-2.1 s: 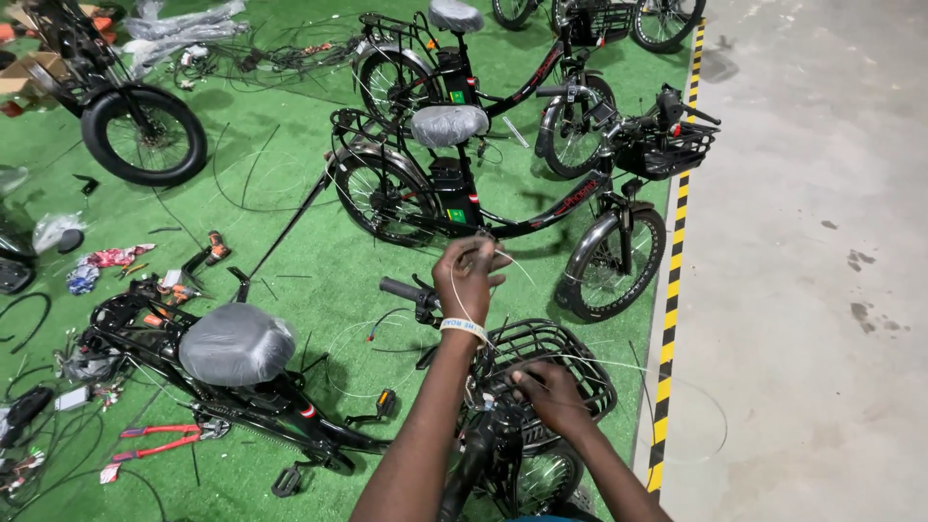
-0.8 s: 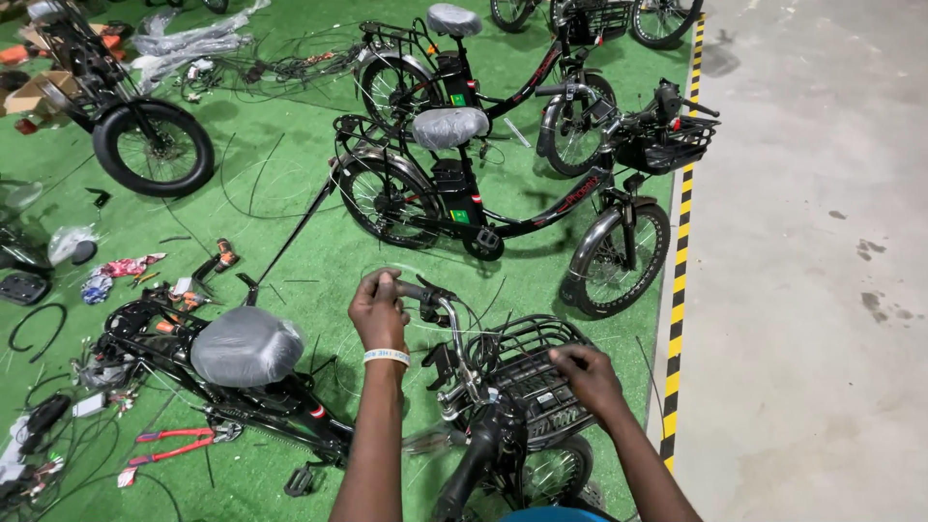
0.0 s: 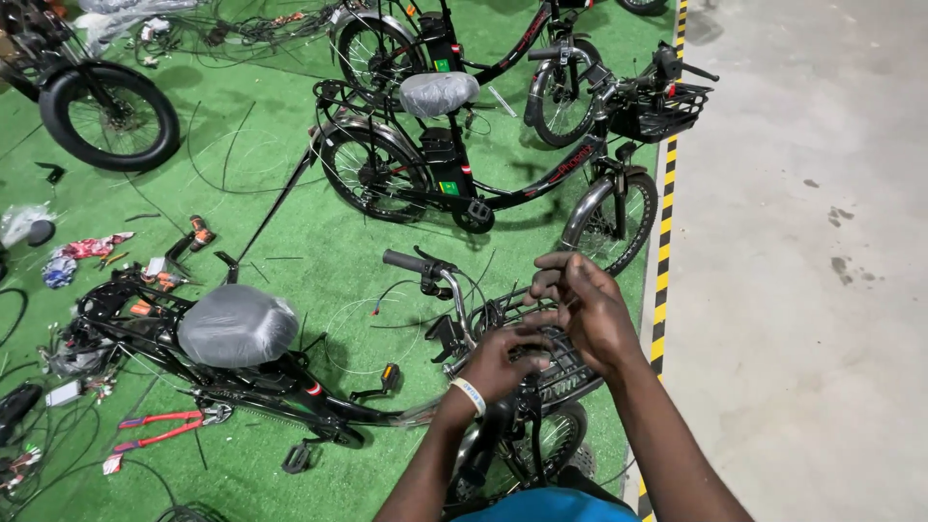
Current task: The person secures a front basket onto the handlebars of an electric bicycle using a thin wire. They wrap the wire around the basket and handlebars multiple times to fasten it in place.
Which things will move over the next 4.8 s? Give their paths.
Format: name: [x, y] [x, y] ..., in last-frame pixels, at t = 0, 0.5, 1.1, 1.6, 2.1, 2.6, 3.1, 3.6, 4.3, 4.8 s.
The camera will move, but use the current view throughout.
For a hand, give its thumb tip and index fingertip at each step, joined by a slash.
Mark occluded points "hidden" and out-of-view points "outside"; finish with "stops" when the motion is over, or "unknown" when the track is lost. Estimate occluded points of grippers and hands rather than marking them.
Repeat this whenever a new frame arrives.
thin silver wire: [534, 307] [501, 328] [472, 332] [468, 335] [476, 333] [512, 339] [518, 329] [476, 297] [503, 311] [560, 315]
left hand: [548, 365]/[552, 349] [483, 296]/[502, 290] [472, 329]/[484, 327] [417, 350]/[434, 348] [324, 345]/[336, 347] [522, 362]/[504, 326] [482, 316]/[486, 317] [445, 289]/[422, 264] [450, 313]/[452, 308] [379, 270]/[377, 266]
right hand: [572, 255]/[539, 261] [514, 343]/[508, 331] [489, 343]/[496, 324] [510, 344]/[511, 336] [637, 325]/[632, 328] [520, 308]/[514, 304] [530, 318]/[547, 309] [495, 300]/[504, 301] [524, 307]/[536, 294] [749, 333]/[708, 347]

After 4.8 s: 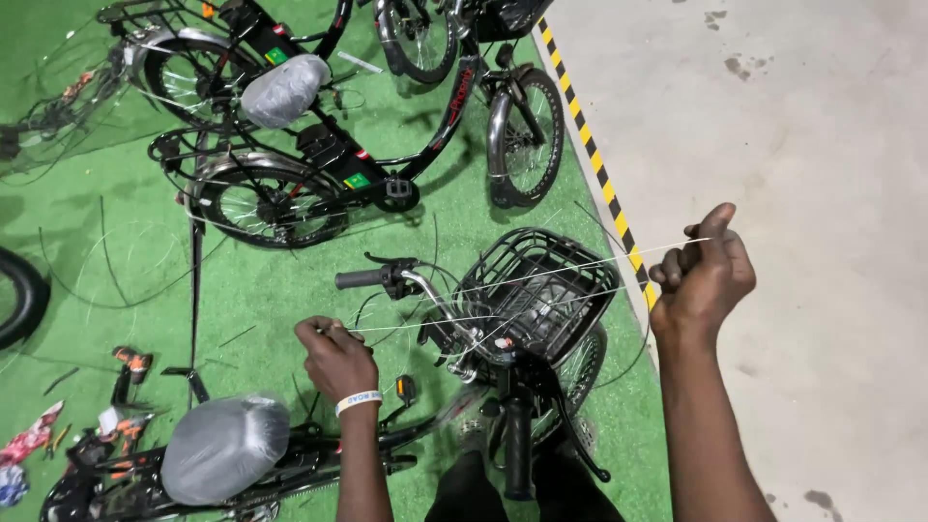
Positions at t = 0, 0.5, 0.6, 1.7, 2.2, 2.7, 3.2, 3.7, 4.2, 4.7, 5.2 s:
thin silver wire: [536, 278] [612, 278] [589, 252] [561, 262] [571, 276] [561, 258] [571, 250] [555, 310] [605, 147] [580, 166] [577, 233]
left hand: [333, 327]/[328, 324] [485, 277]/[476, 265] [531, 326]/[532, 299] [552, 301]/[565, 308] [523, 280]/[535, 295] [549, 283]/[555, 282] [540, 273]/[539, 272] [542, 319]/[550, 322] [533, 284]/[536, 289] [541, 247]/[546, 245] [576, 264]/[576, 258]
right hand: [727, 206]/[692, 237] [668, 194]/[684, 219] [594, 188]/[602, 203] [572, 216]/[578, 199] [601, 238]/[566, 271] [562, 243]/[559, 229] [617, 258]/[608, 254] [561, 306]/[561, 303] [692, 88]/[691, 94] [622, 87]/[612, 84] [581, 200]/[564, 216]

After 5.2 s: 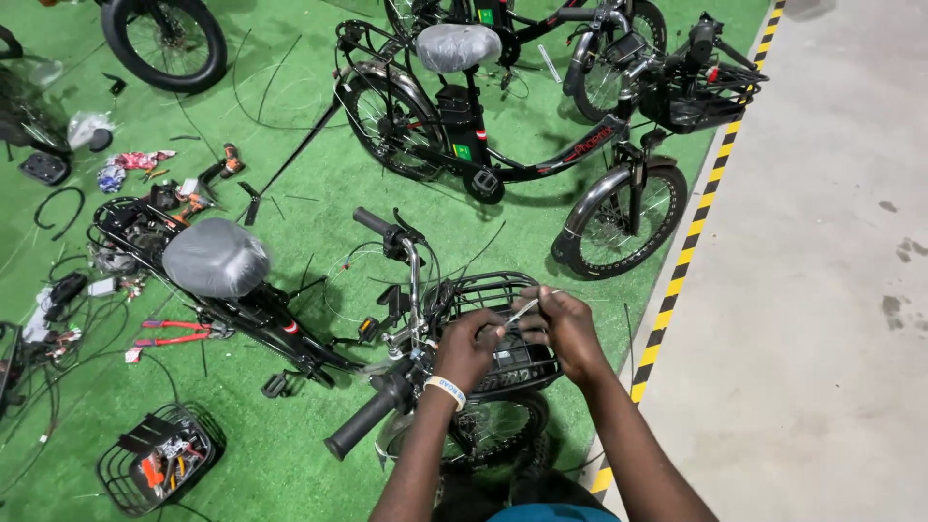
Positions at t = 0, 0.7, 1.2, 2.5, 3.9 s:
thin silver wire: [522, 310] [564, 296] [524, 238] [564, 264] [511, 208]
left hand: [499, 332]/[504, 328] [416, 306]/[426, 308] [463, 253]/[470, 255] [430, 228]/[431, 218] [552, 314]/[555, 318]
right hand: [545, 288]/[526, 291] [602, 284]/[627, 309] [569, 209]/[590, 226] [631, 272]/[621, 269] [557, 189]/[563, 180]

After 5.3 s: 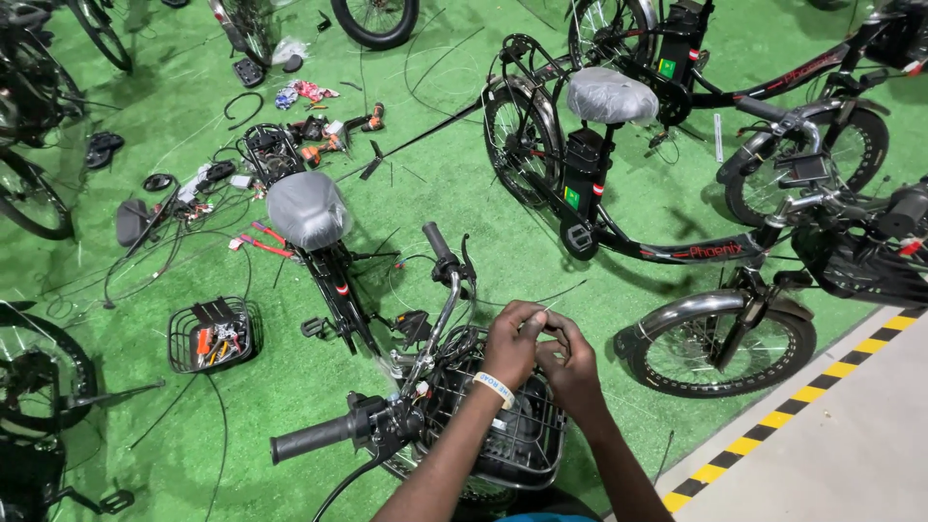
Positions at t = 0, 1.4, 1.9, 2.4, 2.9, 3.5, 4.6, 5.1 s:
thin silver wire: [544, 316] [516, 334] [507, 338] [510, 337] [502, 343] [536, 322] [501, 347] [535, 353]
left hand: [543, 316]/[555, 321] [483, 357]/[488, 355] [481, 356]/[485, 354] [480, 356]/[485, 354] [480, 350]/[489, 350] [482, 335]/[487, 340] [468, 343]/[479, 353] [483, 353]/[494, 355]
right hand: [537, 345]/[545, 309] [522, 333]/[525, 328] [512, 338]/[514, 331] [512, 338]/[514, 334] [515, 330]/[511, 323] [537, 313]/[533, 305] [504, 335]/[505, 340] [544, 346]/[538, 344]

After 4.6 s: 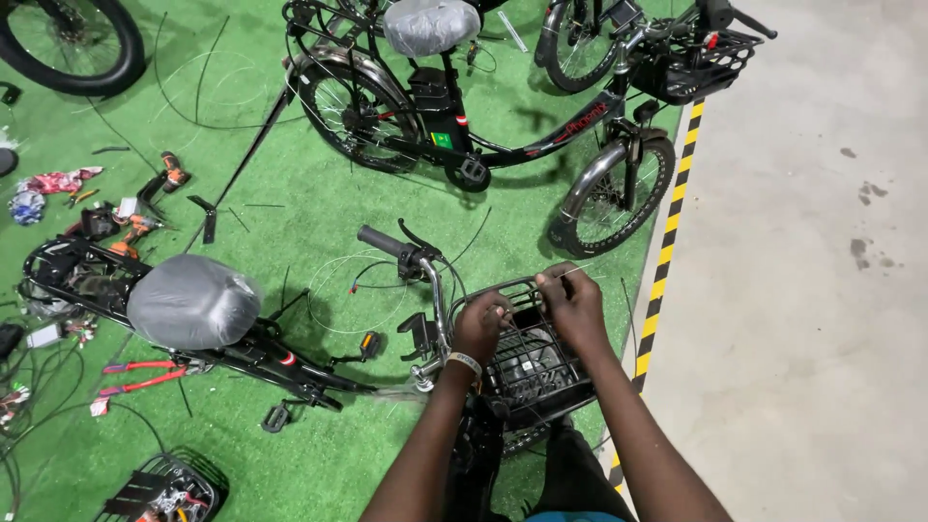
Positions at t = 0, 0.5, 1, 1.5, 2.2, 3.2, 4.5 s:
thin silver wire: [536, 290] [567, 275] [556, 276] [544, 290] [552, 276] [515, 302] [574, 297]
left hand: [499, 309]/[514, 310] [515, 309]/[524, 304] [512, 311]/[523, 304] [509, 311]/[522, 305] [505, 309]/[517, 313] [504, 305]/[515, 304] [528, 317]/[539, 322]
right hand: [540, 276]/[540, 280] [582, 261]/[574, 264] [568, 262]/[568, 262] [567, 274]/[549, 286] [569, 261]/[554, 269] [521, 287]/[514, 299] [604, 272]/[597, 266]

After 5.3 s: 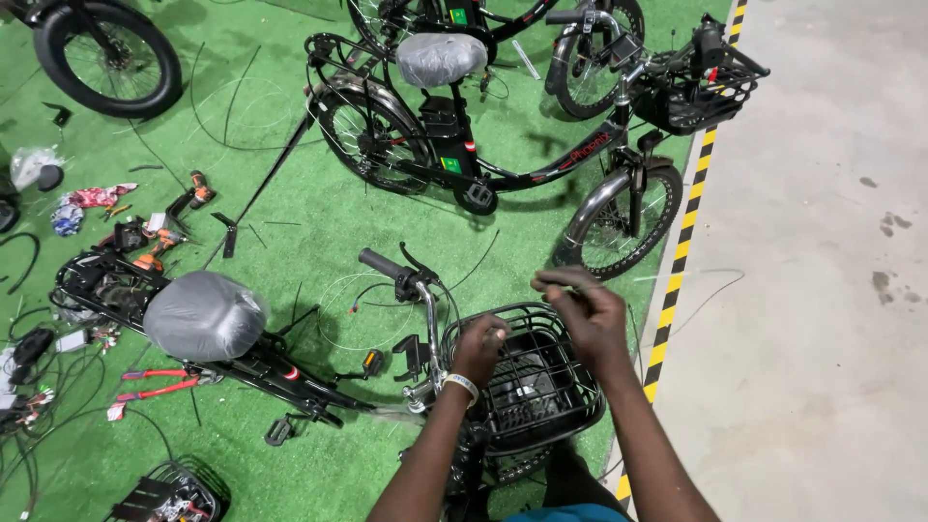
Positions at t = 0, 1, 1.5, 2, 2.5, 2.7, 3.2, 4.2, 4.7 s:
thin silver wire: [544, 297] [494, 326] [507, 317] [504, 315] [512, 301] [510, 315] [501, 323] [491, 338] [492, 327]
right hand: [549, 291]/[541, 278] [496, 328]/[495, 329] [518, 311]/[514, 318] [509, 314]/[500, 312] [529, 300]/[529, 301] [520, 302]/[519, 300] [502, 327]/[502, 332] [494, 318]/[486, 320] [497, 318]/[494, 318]

